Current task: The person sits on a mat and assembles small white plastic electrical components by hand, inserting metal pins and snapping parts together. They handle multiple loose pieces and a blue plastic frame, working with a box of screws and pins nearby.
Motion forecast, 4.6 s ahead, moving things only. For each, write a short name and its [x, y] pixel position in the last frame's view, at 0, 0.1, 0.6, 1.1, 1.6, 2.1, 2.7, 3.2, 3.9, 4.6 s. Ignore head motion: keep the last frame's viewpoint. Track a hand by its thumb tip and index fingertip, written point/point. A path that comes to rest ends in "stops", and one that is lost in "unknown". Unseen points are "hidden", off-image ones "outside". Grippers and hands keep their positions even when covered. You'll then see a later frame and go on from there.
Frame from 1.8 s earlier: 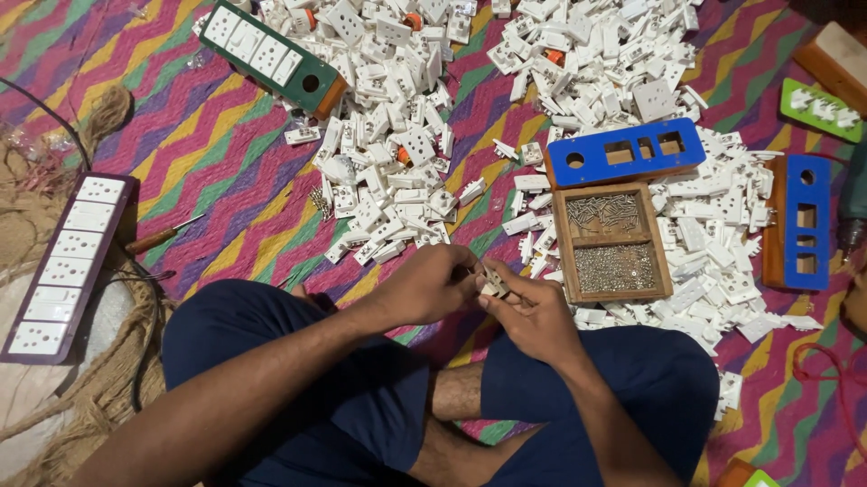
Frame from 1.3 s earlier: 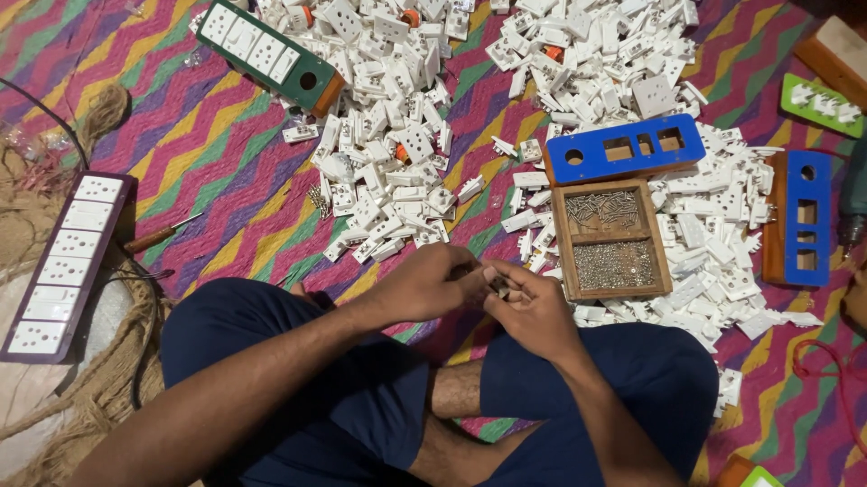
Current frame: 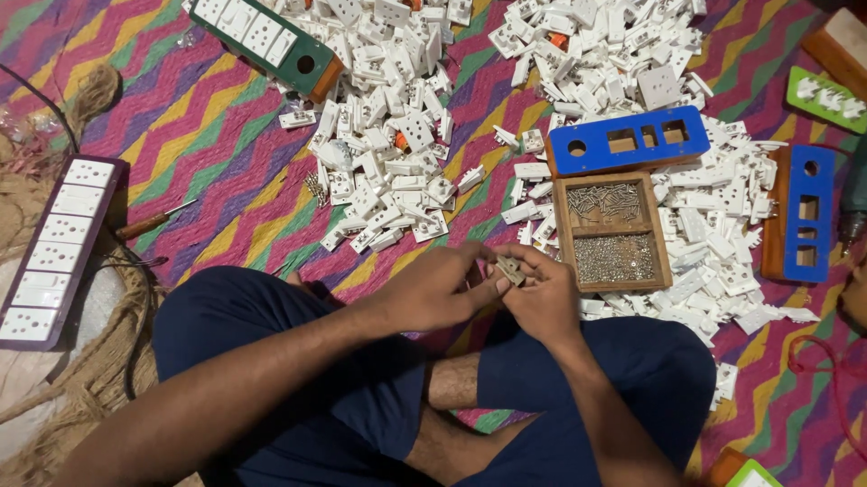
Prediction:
small beige and white rocker switch: [511, 271] [507, 274] [498, 287] [496, 281] [481, 291] [486, 292] [490, 291] [488, 287] [491, 292] [519, 266]
left hand: [503, 287]/[487, 258] [496, 287]/[481, 256] [488, 296]/[472, 276] [493, 297]/[471, 267] [486, 299]/[467, 285] [487, 300]/[466, 284] [487, 289]/[466, 283] [492, 293]/[470, 288] [492, 301]/[469, 294] [510, 263]/[489, 265]
right hand: [498, 275]/[496, 250] [495, 278]/[495, 252] [487, 291]/[486, 263] [493, 292]/[493, 258] [494, 304]/[482, 268] [493, 308]/[483, 269] [490, 298]/[475, 276] [491, 303]/[474, 290] [489, 315]/[477, 283] [514, 282]/[504, 245]

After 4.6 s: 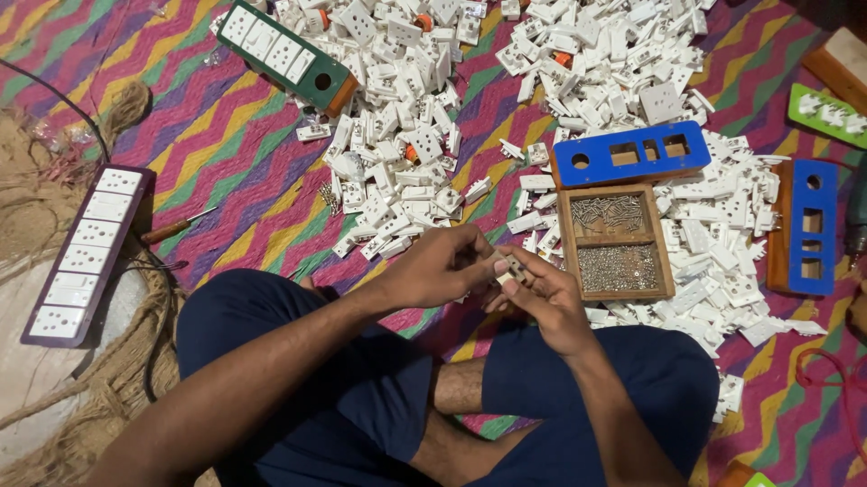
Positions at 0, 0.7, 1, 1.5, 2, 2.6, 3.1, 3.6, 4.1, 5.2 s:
small beige and white rocker switch: [512, 268] [511, 259] [520, 261] [517, 265] [521, 251] [567, 247] [560, 247] [544, 255] [519, 269] [516, 264]
left hand: [501, 265]/[482, 267] [511, 265]/[484, 255] [513, 253]/[490, 255] [509, 257]/[491, 259] [528, 254]/[504, 254] [512, 253]/[506, 254] [499, 258]/[501, 253] [512, 272]/[525, 254] [504, 292]/[504, 258] [506, 289]/[490, 263]
right hand: [508, 284]/[499, 248] [511, 277]/[504, 238] [519, 272]/[506, 241] [516, 276]/[504, 244] [529, 270]/[520, 237] [572, 257]/[560, 229] [568, 258]/[559, 228] [542, 275]/[547, 232] [518, 291]/[518, 243] [519, 288]/[518, 244]

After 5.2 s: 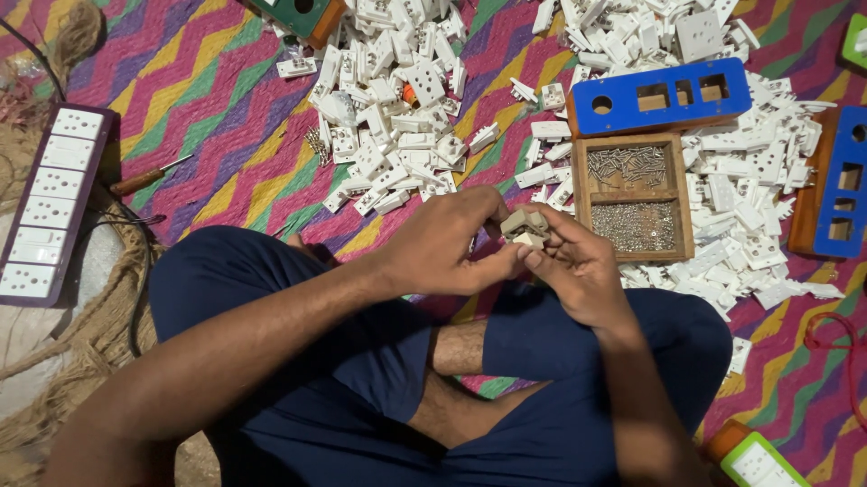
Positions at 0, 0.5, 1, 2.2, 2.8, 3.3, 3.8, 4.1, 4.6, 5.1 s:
small beige and white rocker switch: [526, 229] [507, 232] [504, 228] [520, 228] [516, 233] [531, 218] [523, 211] [526, 221] [533, 231] [529, 242]
left hand: [516, 257]/[498, 228] [493, 254]/[472, 235] [491, 252]/[471, 231] [498, 237]/[470, 243] [496, 241]/[476, 247] [497, 242]/[465, 246] [495, 240]/[474, 241] [495, 241]/[470, 245] stops
right hand: [526, 254]/[527, 206] [510, 259]/[509, 209] [507, 254]/[506, 208] [528, 234]/[508, 208] [519, 243]/[505, 212] [536, 217]/[521, 195] [526, 224]/[521, 181] [534, 234]/[518, 195] [548, 251]/[522, 210] [553, 251]/[515, 225]

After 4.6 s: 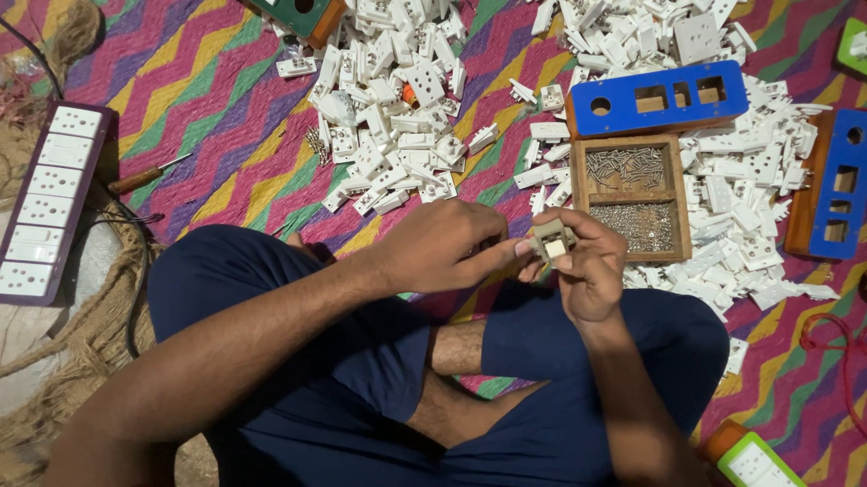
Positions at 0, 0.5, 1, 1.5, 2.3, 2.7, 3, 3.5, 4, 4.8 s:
small beige and white rocker switch: [553, 241] [548, 252] [537, 254] [543, 227] [520, 222] [520, 221] [525, 227] stops
left hand: [520, 251]/[487, 255] [518, 255]/[487, 256] [514, 271]/[495, 252] [510, 258]/[507, 236] [501, 240]/[493, 219] [499, 236]/[489, 215] [506, 240]/[490, 215] [506, 241]/[489, 220] [502, 245]/[486, 224] [506, 248]/[489, 228]
right hand: [566, 260]/[539, 218] [570, 260]/[532, 233] [557, 263]/[523, 234] [557, 218]/[530, 200] [527, 241]/[514, 198] [528, 237]/[513, 201] [536, 236]/[517, 204] stops

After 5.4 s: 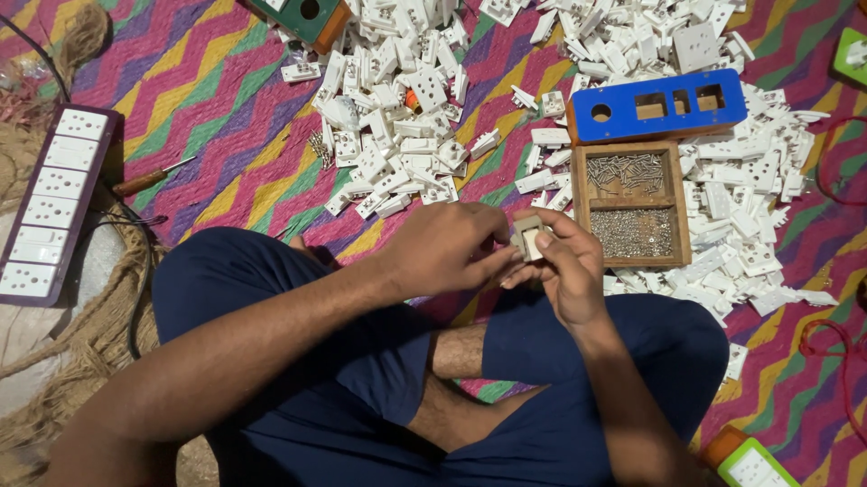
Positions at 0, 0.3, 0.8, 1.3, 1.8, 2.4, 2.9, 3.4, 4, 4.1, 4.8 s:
small beige and white rocker switch: [531, 238] [528, 232] [525, 228] [504, 229] [504, 233] stops
right hand: [544, 234]/[521, 215] [531, 240]/[516, 209] [528, 238]/[517, 207] [503, 263]/[498, 207] [506, 262]/[500, 212] [506, 268]/[500, 215] [506, 274]/[502, 218] [500, 278]/[498, 220] [502, 269]/[498, 216] stops

